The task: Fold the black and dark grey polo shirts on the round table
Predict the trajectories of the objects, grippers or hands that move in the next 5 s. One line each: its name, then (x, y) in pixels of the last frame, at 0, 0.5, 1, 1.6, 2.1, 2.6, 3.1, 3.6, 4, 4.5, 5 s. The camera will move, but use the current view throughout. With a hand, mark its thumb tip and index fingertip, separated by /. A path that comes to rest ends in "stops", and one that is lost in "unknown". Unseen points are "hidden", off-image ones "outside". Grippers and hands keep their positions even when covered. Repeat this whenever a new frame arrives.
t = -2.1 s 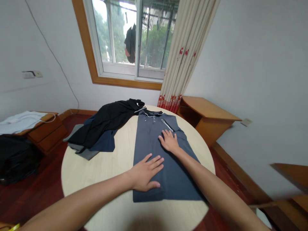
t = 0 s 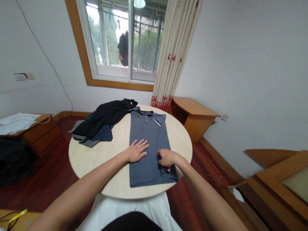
dark grey polo shirt: (150, 144) (148, 152) (147, 147) (148, 149) (146, 147) (144, 150) (142, 148) (143, 145) stops
left hand: (147, 154)/(149, 146) (155, 147)/(155, 143) (159, 145)/(163, 144) (147, 134)/(149, 135) (136, 129)/(135, 124) (135, 123)/(134, 120) (135, 118)/(134, 115) (142, 147)/(140, 138) (137, 184)/(139, 167) (128, 176)/(128, 180) (133, 163)/(135, 156)
right hand: (161, 165)/(158, 161) (167, 124)/(167, 128) (162, 118)/(161, 118) (152, 122)/(153, 118) (149, 124)/(151, 120) (146, 124)/(149, 120) (148, 117)/(150, 116) (151, 139)/(150, 136) (157, 178)/(157, 168) (168, 172)/(167, 177) (157, 154)/(155, 147)

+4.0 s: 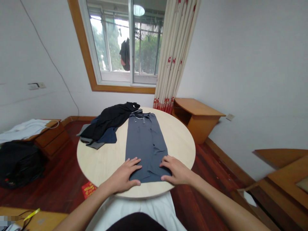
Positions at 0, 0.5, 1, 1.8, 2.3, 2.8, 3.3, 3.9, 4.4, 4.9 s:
dark grey polo shirt: (146, 144) (145, 145) (147, 147) (147, 154) (147, 154) (148, 153) (147, 153) (147, 154) (147, 155) (146, 139)
left hand: (141, 184)/(143, 168) (132, 175)/(132, 180) (137, 164)/(138, 157) (141, 145)/(140, 139) (141, 147)/(141, 140) (141, 147)/(141, 140) (140, 146)/(141, 140) (123, 161)/(132, 157) (129, 172)/(135, 175) (134, 130)/(130, 134)
right hand: (160, 178)/(160, 169) (171, 173)/(170, 177) (159, 155)/(158, 148) (153, 138)/(153, 133) (151, 123)/(151, 118) (147, 123)/(151, 119) (154, 124)/(154, 121) (170, 150)/(162, 146) (169, 172)/(167, 176) (158, 132)/(162, 136)

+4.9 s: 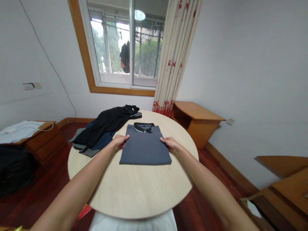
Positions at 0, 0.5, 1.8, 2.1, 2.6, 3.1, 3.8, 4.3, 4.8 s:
left hand: (133, 135)/(128, 139) (131, 132)/(129, 129) (133, 139)/(131, 134) (141, 153)/(142, 145) (140, 152)/(141, 145) (124, 152)/(130, 149) (128, 154)/(130, 153) (131, 134)/(128, 131) (135, 138)/(135, 134)
right hand: (158, 138)/(163, 142) (158, 134)/(160, 132) (157, 137)/(159, 132) (149, 150)/(149, 142) (150, 150)/(149, 142) (169, 153)/(162, 147) (172, 153)/(166, 150) (160, 135)/(162, 130) (154, 137)/(154, 132)

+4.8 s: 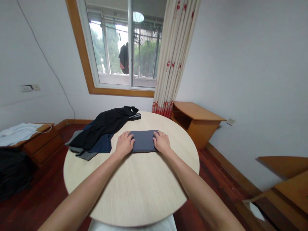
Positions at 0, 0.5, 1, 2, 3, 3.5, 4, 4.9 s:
dark grey polo shirt: (143, 141) (142, 141) (142, 141) (168, 129) (175, 128) stops
black polo shirt: (104, 125) (104, 125) (104, 125) (104, 125) (104, 125) (104, 125) (118, 128) (126, 136)
left hand: (134, 139)/(134, 136) (136, 144)/(133, 138) (139, 137)/(137, 133) (127, 139)/(127, 137) (126, 140)/(126, 139) (105, 138)/(103, 135) (132, 140)/(134, 133) (133, 149)/(135, 148)
right hand: (153, 138)/(153, 133) (149, 144)/(152, 136) (142, 137)/(144, 132) (168, 132)/(173, 130) (153, 136)/(156, 135) (151, 144)/(152, 142) (146, 143)/(149, 135) (140, 146)/(143, 140)

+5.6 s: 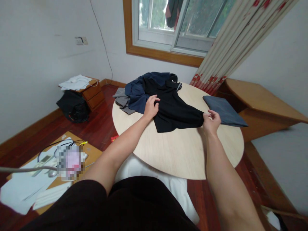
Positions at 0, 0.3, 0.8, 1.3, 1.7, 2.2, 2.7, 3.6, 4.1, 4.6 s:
black polo shirt: (171, 108) (170, 106) (174, 109) (174, 112) (178, 124) (169, 135) (170, 141) (170, 137) (172, 137) (174, 132)
left hand: (157, 104)/(160, 102) (161, 112)/(158, 106) (160, 106)/(158, 101) (156, 122)/(161, 112) (156, 100)/(152, 105) (161, 114)/(160, 108) (163, 109)/(160, 110) (150, 90)/(150, 91) (152, 90)/(152, 91) (153, 88)/(153, 89)
right hand: (205, 114)/(208, 111) (192, 122)/(192, 120) (208, 117)/(210, 114) (193, 124)/(195, 119) (235, 107)/(228, 106) (190, 123)/(188, 116) (196, 115)/(194, 115) (201, 112)/(203, 113) (222, 110)/(229, 109) (232, 108)/(236, 109)

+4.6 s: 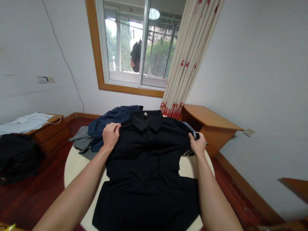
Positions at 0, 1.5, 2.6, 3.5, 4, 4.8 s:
black polo shirt: (147, 170) (146, 181) (146, 174) (145, 163) (145, 162) (148, 156)
left hand: (119, 125)/(120, 125) (140, 139)/(138, 142) (118, 125)/(115, 132) (132, 129)/(128, 125) (129, 131)/(127, 126) (140, 126)/(138, 123)
right hand: (191, 133)/(194, 133) (164, 138)/(163, 139) unknown

